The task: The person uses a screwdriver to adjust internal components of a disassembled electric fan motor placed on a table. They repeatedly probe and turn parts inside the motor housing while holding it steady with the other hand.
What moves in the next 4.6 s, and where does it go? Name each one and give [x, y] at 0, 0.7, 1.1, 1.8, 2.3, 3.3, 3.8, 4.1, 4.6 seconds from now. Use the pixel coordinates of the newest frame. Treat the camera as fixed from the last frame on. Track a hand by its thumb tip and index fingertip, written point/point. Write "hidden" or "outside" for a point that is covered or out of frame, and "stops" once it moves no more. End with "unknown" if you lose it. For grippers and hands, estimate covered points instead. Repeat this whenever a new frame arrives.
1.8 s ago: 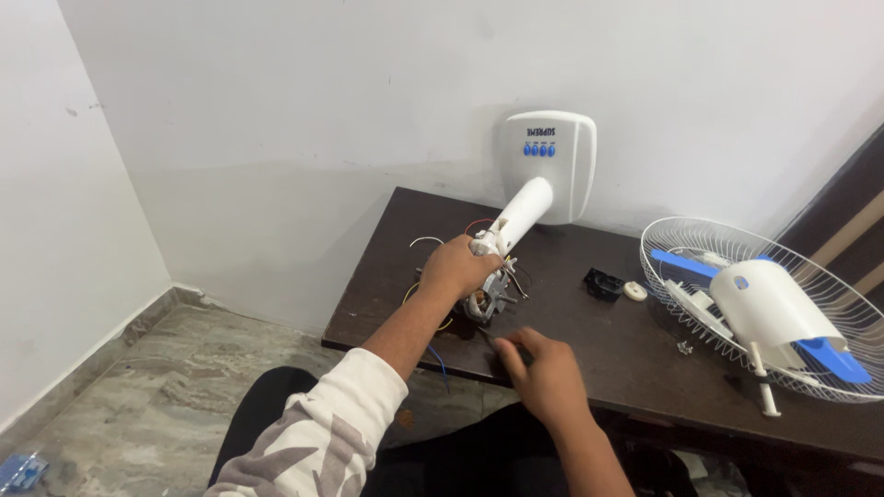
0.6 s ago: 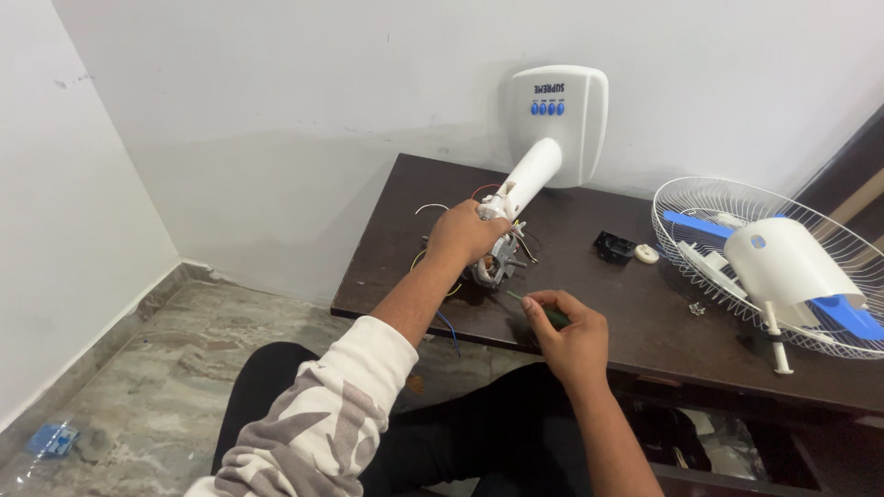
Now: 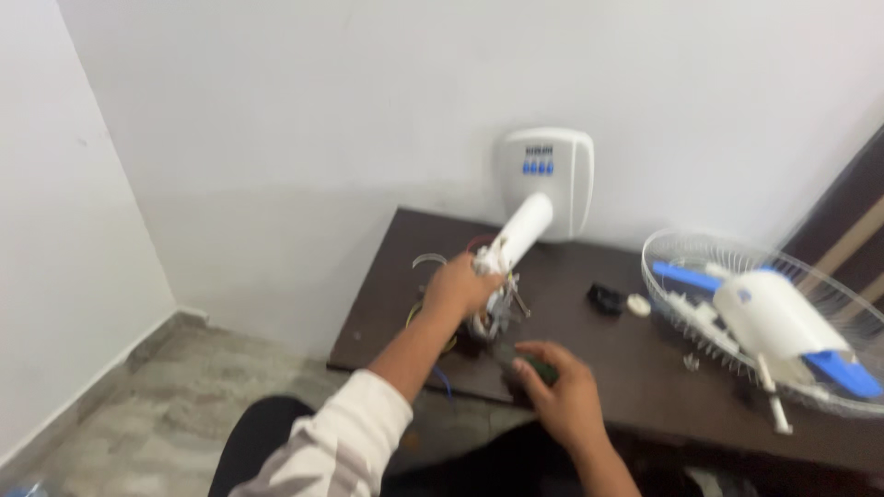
right hand: [517, 351]/[519, 340] [515, 354]/[516, 343] [514, 353]/[517, 338] [512, 348]/[519, 342] [508, 354]/[512, 343] [526, 345]/[523, 341] [530, 337]/[527, 340] [526, 339]/[522, 343] [519, 351]/[518, 346]

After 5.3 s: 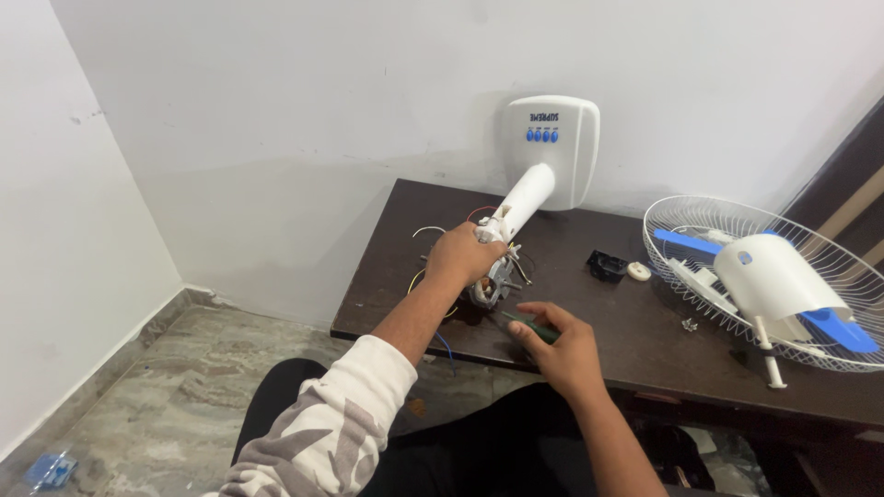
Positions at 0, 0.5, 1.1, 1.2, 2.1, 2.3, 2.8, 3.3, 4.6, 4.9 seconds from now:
green-handled screwdriver: [532, 327] [529, 328] [531, 331] [533, 328] [516, 308] [554, 288] [561, 285] stops
right hand: [519, 320]/[524, 315] [513, 326]/[520, 317] [521, 334]/[520, 323] [527, 330]/[527, 320] [492, 308]/[500, 308] [504, 315]/[504, 307] [495, 310]/[502, 308] stops

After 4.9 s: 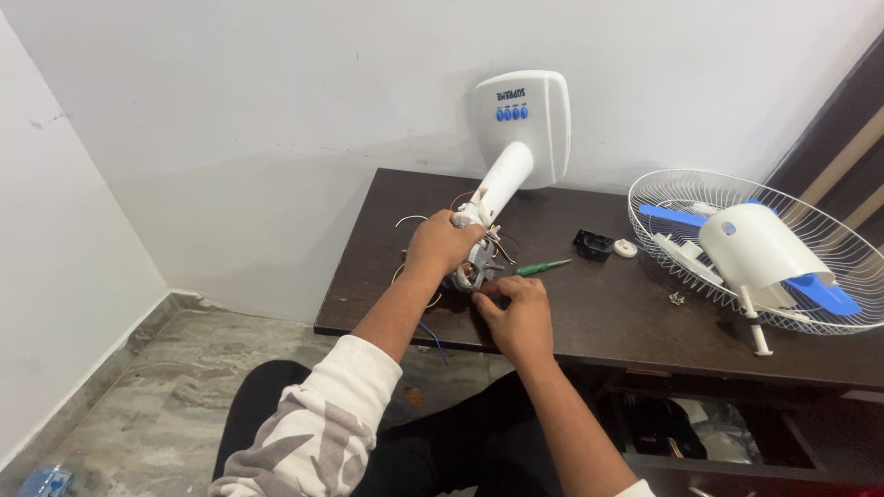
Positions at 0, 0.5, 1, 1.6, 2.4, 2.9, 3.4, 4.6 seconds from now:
long metal screw: hidden hidden hidden hidden [495, 291] [642, 299] [700, 306] [688, 301]
right hand: [475, 297]/[484, 293] [475, 297]/[482, 291] [478, 298]/[485, 295] [479, 299]/[487, 296] [503, 290]/[508, 290] [657, 295]/[660, 300] [699, 314]/[705, 310] [571, 305]/[582, 275]

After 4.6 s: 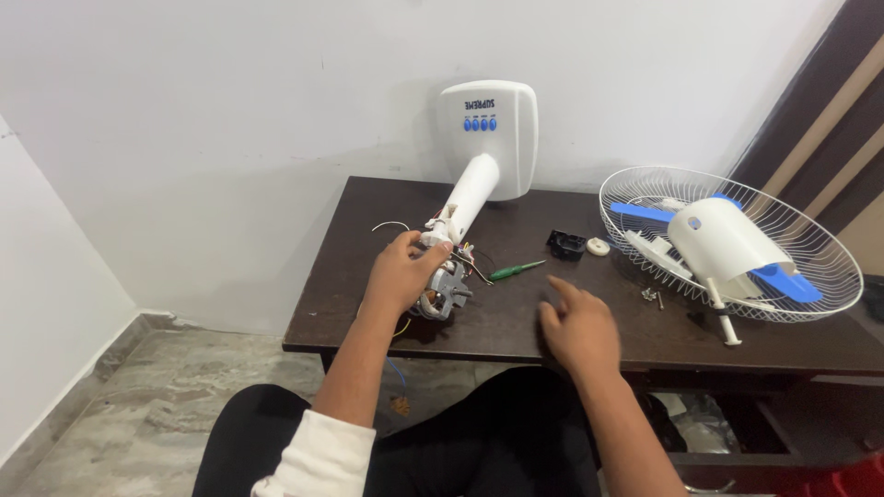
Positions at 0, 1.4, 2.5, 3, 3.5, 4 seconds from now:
green-handled screwdriver: [515, 271] [465, 322] [468, 318] [461, 315] [468, 310] [456, 313]
left hand: [447, 248]/[417, 237] [460, 325]/[425, 247] [456, 326]/[420, 264] stops
right hand: [545, 308]/[554, 278] [457, 323]/[465, 307] [468, 293]/[459, 320] [459, 297]/[461, 326] [453, 301]/[461, 312] [450, 314]/[450, 301]

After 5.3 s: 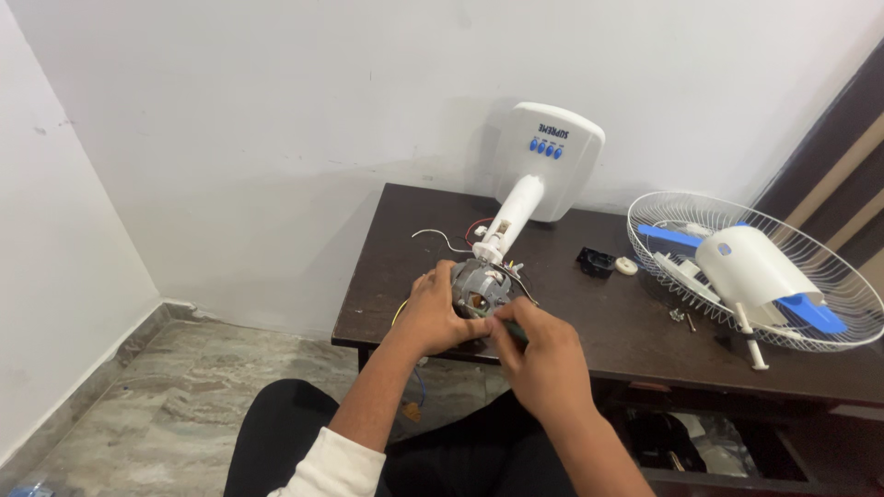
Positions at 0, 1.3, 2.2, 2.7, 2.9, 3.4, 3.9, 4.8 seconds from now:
right hand: [485, 322]/[498, 317] [497, 317]/[493, 322] [498, 329]/[495, 316] [489, 321]/[502, 314] [504, 315]/[508, 333] [492, 324]/[500, 326] [498, 320]/[508, 326] [490, 329]/[497, 321]

